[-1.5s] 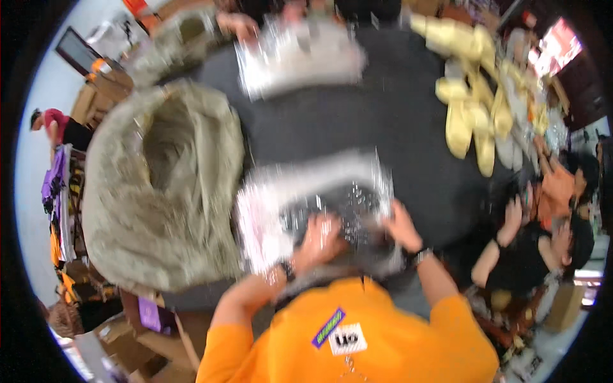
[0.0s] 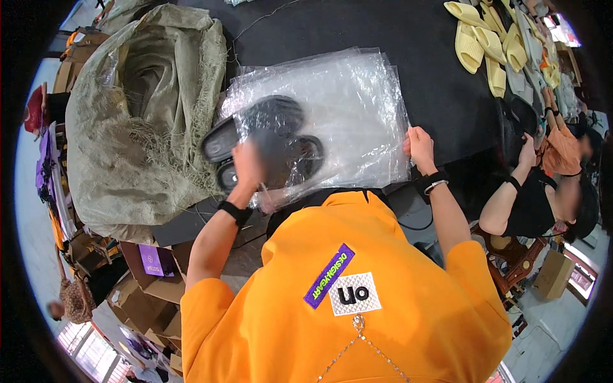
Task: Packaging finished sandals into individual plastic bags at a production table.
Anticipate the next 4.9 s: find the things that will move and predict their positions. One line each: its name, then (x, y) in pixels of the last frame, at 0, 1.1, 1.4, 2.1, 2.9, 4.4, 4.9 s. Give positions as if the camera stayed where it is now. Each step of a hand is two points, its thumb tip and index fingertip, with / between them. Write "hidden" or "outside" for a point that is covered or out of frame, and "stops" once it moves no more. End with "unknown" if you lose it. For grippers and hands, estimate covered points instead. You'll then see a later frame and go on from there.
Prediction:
pair of black sandals: (263, 146) (225, 125) (306, 106) (285, 122) (316, 108) (479, 48) (460, 33)
clear plastic bag: (324, 134) (327, 125) (319, 124) (315, 123) (323, 122) stops
left hand: (258, 153)/(254, 150) (223, 128)/(216, 122) (299, 117)/(296, 108) (285, 126)/(280, 121) (316, 114)/(318, 102) (324, 141)/(311, 116) (330, 134)/(315, 111)
right hand: (412, 127)/(407, 135) (383, 156)/(378, 146) (373, 158)/(372, 142) (362, 168)/(368, 141) (341, 179)/(330, 161) (484, 87)/(497, 86) (389, 171)/(390, 137)

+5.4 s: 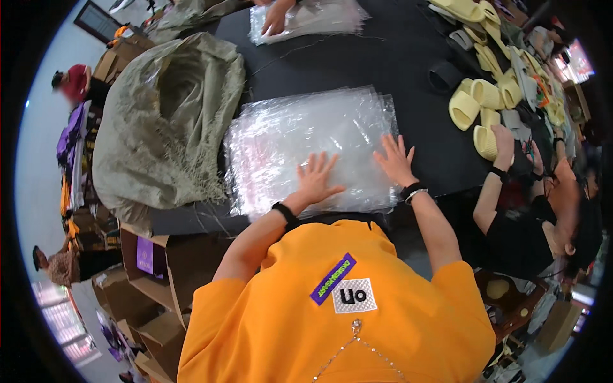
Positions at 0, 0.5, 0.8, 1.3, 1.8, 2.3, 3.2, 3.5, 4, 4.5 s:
pair of yellow sandals: hidden hidden hidden hidden hidden (158, 117) (170, 86) (231, 103) (337, 124) (317, 132)
clear plastic bag: hidden hidden hidden hidden hidden (158, 116) (165, 88) (229, 104) (344, 131) (314, 137)
left hand: (341, 188)/(335, 155) (323, 214)/(321, 178) (316, 219)/(318, 185) (307, 193)/(311, 178) (189, 96)/(186, 93) (160, 119)/(148, 121) (130, 97)/(129, 77) (160, 99)/(181, 82) (272, 111)/(263, 98) (282, 156)/(274, 134)
right hand: (376, 156)/(385, 137) (357, 206)/(356, 178) (363, 212)/(359, 180) (368, 219)/(367, 182) (361, 215)/(362, 188) (305, 189)/(304, 183) (295, 173)/(294, 162) (325, 101)/(307, 86) (378, 123)/(344, 115) (360, 138)/(350, 139)

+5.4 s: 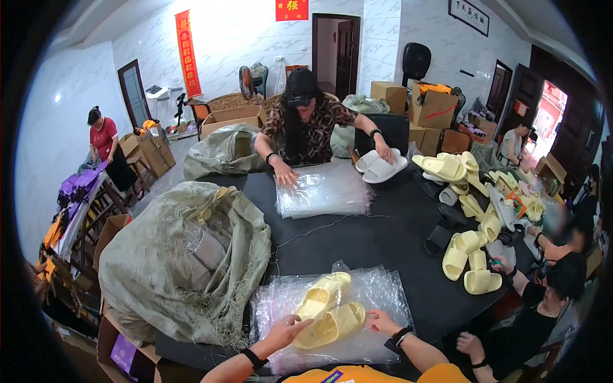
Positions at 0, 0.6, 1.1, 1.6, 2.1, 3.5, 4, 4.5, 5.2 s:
pair of yellow sandals: (329, 311) (333, 314) (334, 317) (331, 319) (327, 321) (289, 330) (290, 291) (352, 307) (310, 289)
clear plastic bag: (328, 314) (331, 320) (332, 320) (328, 320) (329, 319) (335, 318) (338, 322) stops
left hand: (304, 333)/(308, 319) (308, 331)/(301, 309) (308, 330)/(312, 316) (324, 325)/(325, 315) (330, 325)/(330, 316) (285, 331)/(285, 324) (260, 280)/(256, 269) (336, 306)/(338, 297) (294, 295)/(293, 288)
right hand: (367, 320)/(367, 314) (385, 314)/(383, 309) (382, 317)/(383, 312) (385, 321)/(384, 320) (370, 324)/(370, 318) (405, 323)/(403, 319) (383, 331)/(383, 316) (362, 357)/(361, 339) (363, 327)/(363, 300)

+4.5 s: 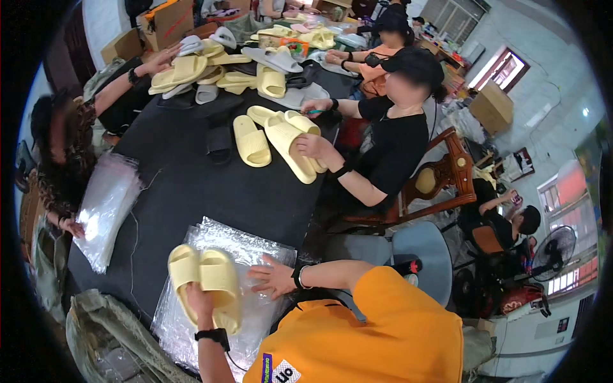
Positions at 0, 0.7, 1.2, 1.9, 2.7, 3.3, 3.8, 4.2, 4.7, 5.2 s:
pair of yellow sandals: (206, 287) (171, 314) (185, 302) (184, 354) (212, 319) (242, 138) stops
clear plastic bag: (230, 292) (230, 292) (230, 292) (230, 292) (230, 292) (230, 292) (219, 303) (218, 303) (216, 312) (215, 304)
stack of clear plastic bags: (225, 297) (225, 297) (225, 297) (225, 297) (225, 297) (225, 297) (219, 302) (218, 302) (216, 312) (216, 303)
left hand: (203, 290)/(196, 281) (176, 320)/(169, 316) (191, 306)/(184, 301) (191, 352)/(184, 350) (222, 330)/(212, 315) (222, 327)/(212, 319) (231, 346)/(209, 355) (209, 354)/(202, 368) (228, 357)/(203, 359) (262, 347)/(236, 335)
right hand: (272, 300)/(252, 290) (236, 285)/(209, 266) (262, 314)/(231, 303) (269, 303)/(237, 287) (225, 301)/(205, 291) (218, 199)/(215, 174) (256, 266)/(238, 242) (249, 270)/(234, 247) (247, 281)/(227, 253) (284, 305)/(251, 295)

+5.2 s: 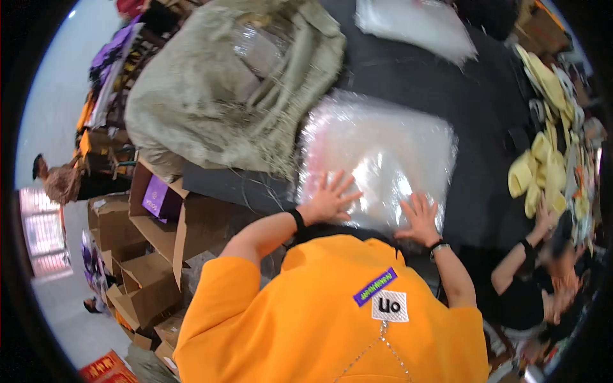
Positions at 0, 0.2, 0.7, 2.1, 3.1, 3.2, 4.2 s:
pair of white sandals: (255, 60) (255, 60) (246, 67) (388, 157) (387, 158) (388, 158) (365, 164)
clear plastic bag: (255, 58) (255, 58) (247, 64) (378, 166) (379, 165) (380, 165) (362, 167)
left hand: (348, 220)/(361, 192) (344, 194)/(352, 177) (236, 70)/(226, 55) (337, 138)/(336, 132) (332, 120)/(319, 96) (326, 116)/(311, 96) (365, 172)/(377, 156)
right hand: (397, 236)/(404, 202) (398, 235)/(404, 203) (412, 228)/(413, 204) (432, 179)/(432, 171) (437, 175)/(431, 177) (437, 176)/(431, 178) (417, 185)/(413, 188)

